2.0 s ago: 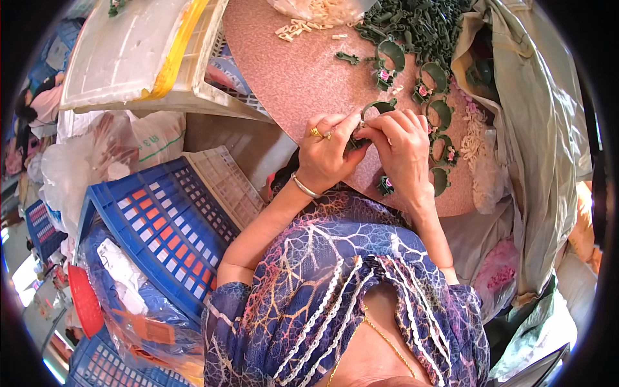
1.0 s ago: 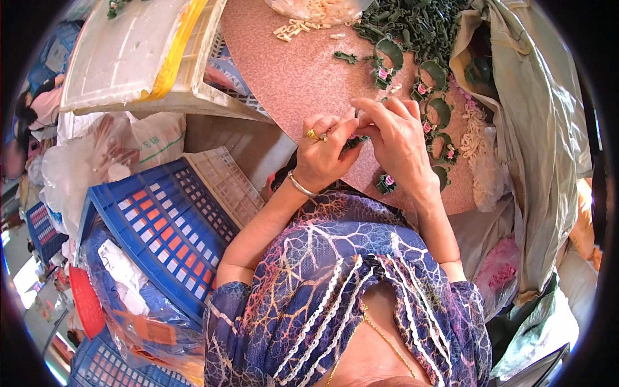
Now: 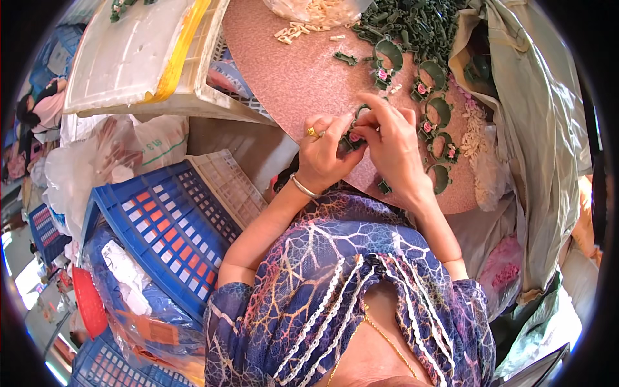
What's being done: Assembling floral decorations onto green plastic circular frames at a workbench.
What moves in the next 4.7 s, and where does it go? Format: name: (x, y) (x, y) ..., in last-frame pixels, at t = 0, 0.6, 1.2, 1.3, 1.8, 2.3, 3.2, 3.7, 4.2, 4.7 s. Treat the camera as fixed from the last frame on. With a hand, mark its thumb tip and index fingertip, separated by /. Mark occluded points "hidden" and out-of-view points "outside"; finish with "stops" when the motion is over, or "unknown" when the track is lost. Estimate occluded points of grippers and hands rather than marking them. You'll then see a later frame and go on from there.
green ring frame with pink rose: (358, 128) (366, 116) (314, 142) (318, 147) (325, 157) (353, 134) (364, 131) stops
small green plastic piece: (345, 59) (345, 59) (345, 59) (345, 59) (345, 59) (345, 59) (380, 153) (377, 147) (371, 147) hidden
left hand: (361, 142)/(351, 115) (357, 139)/(362, 115) (292, 148)/(304, 153) (295, 153)/(306, 157) (312, 156)/(310, 157) (343, 152)/(338, 134) (360, 149)/(351, 122) (358, 152)/(353, 123) (365, 152)/(356, 126) (356, 145)/(350, 122)
right hand: (362, 127)/(358, 101) (402, 119)/(407, 100) (400, 134)/(404, 118) (385, 140)/(385, 125) (338, 170)/(324, 148) (382, 122)/(366, 98) (385, 156)/(384, 145) (374, 153)/(379, 145) (375, 145)/(385, 137) (374, 138)/(378, 115)

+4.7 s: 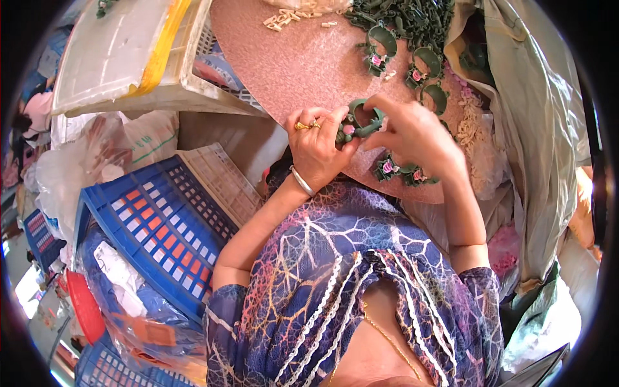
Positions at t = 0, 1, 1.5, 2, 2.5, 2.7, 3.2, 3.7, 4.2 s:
green ring frame with pink rose: (360, 121) (361, 120) (362, 122) (364, 122) (364, 123) (365, 124) (358, 123) (358, 113) outside
small green plastic piece: hidden (382, 90) (372, 106) (368, 107) (362, 108) (361, 107) hidden hidden hidden
left hand: (352, 133)/(347, 109) (361, 135)/(349, 109) (361, 135)/(350, 108) (360, 138)/(352, 107) (362, 138)/(352, 108) (363, 138)/(352, 107) (361, 135)/(348, 105) (356, 128)/(336, 100) outside
right hand: (372, 126)/(376, 102) (384, 93)/(372, 74) (374, 113)/(376, 103) (369, 114)/(370, 105) (365, 113)/(371, 101) (361, 114)/(372, 106) (358, 86)/(355, 52) (396, 80)/(426, 48) (427, 100)/(438, 79)

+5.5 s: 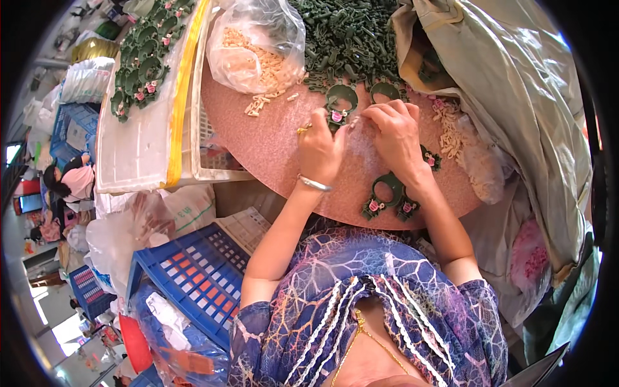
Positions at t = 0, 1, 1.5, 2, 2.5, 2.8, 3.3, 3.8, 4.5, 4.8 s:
green ring frame with pink rose: (339, 106) (335, 142) (340, 142) (341, 146) (337, 147) (336, 144) (341, 163) (341, 156) (340, 146) (341, 149)
small cream plastic peg: (292, 97) hidden hidden hidden (328, 150) (330, 149) hidden hidden hidden hidden
left hand: (344, 129)/(323, 114) (340, 160)/(318, 143) (342, 166)/(319, 147) (343, 170)/(324, 151) (340, 169)/(323, 157) (340, 167)/(317, 154) (344, 175)/(322, 157) (346, 177)/(330, 163) (340, 169)/(322, 155) (342, 171)/(323, 161)
right hand: (372, 122)/(365, 114) (313, 97)/(305, 96) (351, 142)/(342, 137) (348, 148)/(335, 141) (344, 148)/(331, 136) (359, 138)/(338, 117) (351, 154)/(328, 145) (347, 154)/(330, 141) (351, 153)/(339, 131) (349, 155)/(340, 139)

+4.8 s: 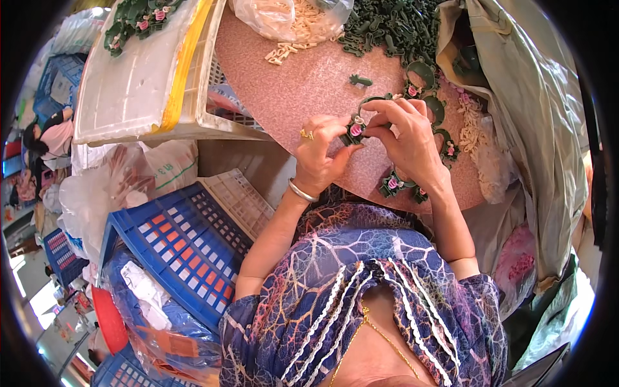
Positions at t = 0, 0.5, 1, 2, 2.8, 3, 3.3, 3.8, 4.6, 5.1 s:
green ring frame with pink rose: (366, 119) (370, 114) (348, 119) (325, 165) (336, 161) (342, 154) (355, 138) (360, 138) stops
small green plastic piece: (361, 80) (361, 80) (361, 80) (361, 80) (361, 80) (361, 80) (361, 80) (369, 85) (367, 152) (365, 148)
left hand: (358, 143)/(344, 127) (362, 143)/(352, 120) (321, 129)/(334, 130) (300, 173)/(312, 173) (343, 174)/(327, 155) (343, 166)/(334, 147) (351, 155)/(340, 137) (356, 155)/(345, 137) stops
right hand: (371, 127)/(367, 108) (376, 119)/(384, 100) (386, 121)/(398, 88) (356, 156)/(351, 137) (341, 147)/(334, 139) (358, 144)/(348, 132) (410, 102)/(408, 95) (369, 95)/(361, 78) (376, 155)/(379, 150) (374, 150)/(378, 144)

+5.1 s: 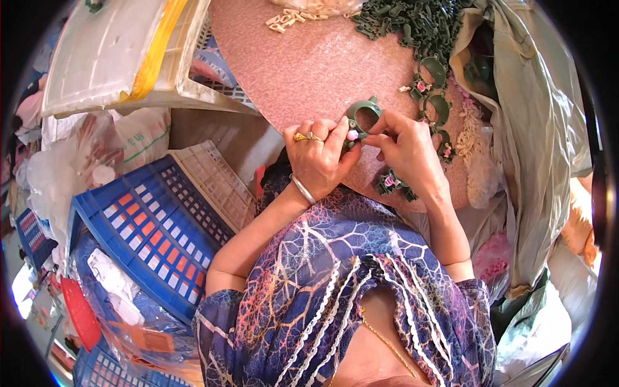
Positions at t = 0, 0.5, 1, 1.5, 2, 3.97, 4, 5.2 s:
green ring frame with pink rose: (391, 179) (391, 179) (391, 179) (391, 179) (391, 179) (391, 179) (391, 179) (359, 107)
small green plastic piece: hidden (365, 29) (363, 113) (358, 121) (355, 119) hidden hidden hidden
left hand: (354, 144)/(347, 120) (353, 138)/(347, 117) (354, 140)/(346, 118) (356, 142)/(346, 119) (354, 144)/(349, 120) (215, 20)/(182, 21) (301, 85)/(275, 57) (353, 131)/(343, 110)
right hand: (371, 139)/(376, 134) (364, 32)/(371, 27) (376, 117)/(362, 104) (368, 124)/(367, 119) (364, 114)/(359, 104) (469, 130)/(470, 118) (468, 129)/(469, 117) (405, 87)/(395, 77)

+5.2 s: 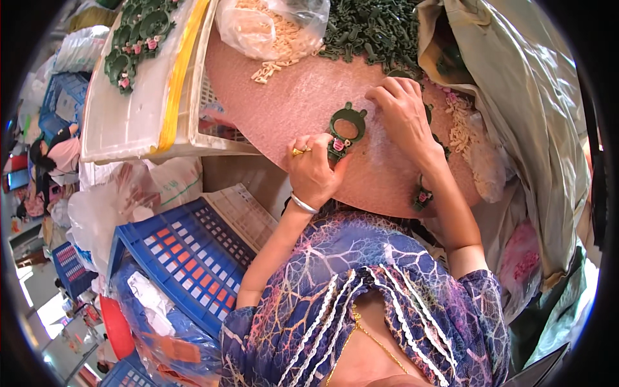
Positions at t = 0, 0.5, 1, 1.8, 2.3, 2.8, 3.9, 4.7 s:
green ring frame with pink rose: (344, 131) (346, 131) (346, 130) (345, 131) (352, 142) (346, 141) (343, 131) (335, 135)
left hand: (347, 153)/(331, 136) (351, 153)/(334, 136) (349, 154)/(336, 139) (350, 154)/(332, 138) (354, 159)/(333, 140) (352, 159)/(336, 144) (329, 145)/(327, 126) (319, 155)/(325, 141)
right hand: (384, 102)/(372, 95) (348, 140)/(344, 132) (350, 136)/(350, 129) (351, 141)/(350, 138) (362, 139)/(356, 137) (352, 142)/(352, 139) (378, 128)/(372, 120) (378, 138)/(376, 129)

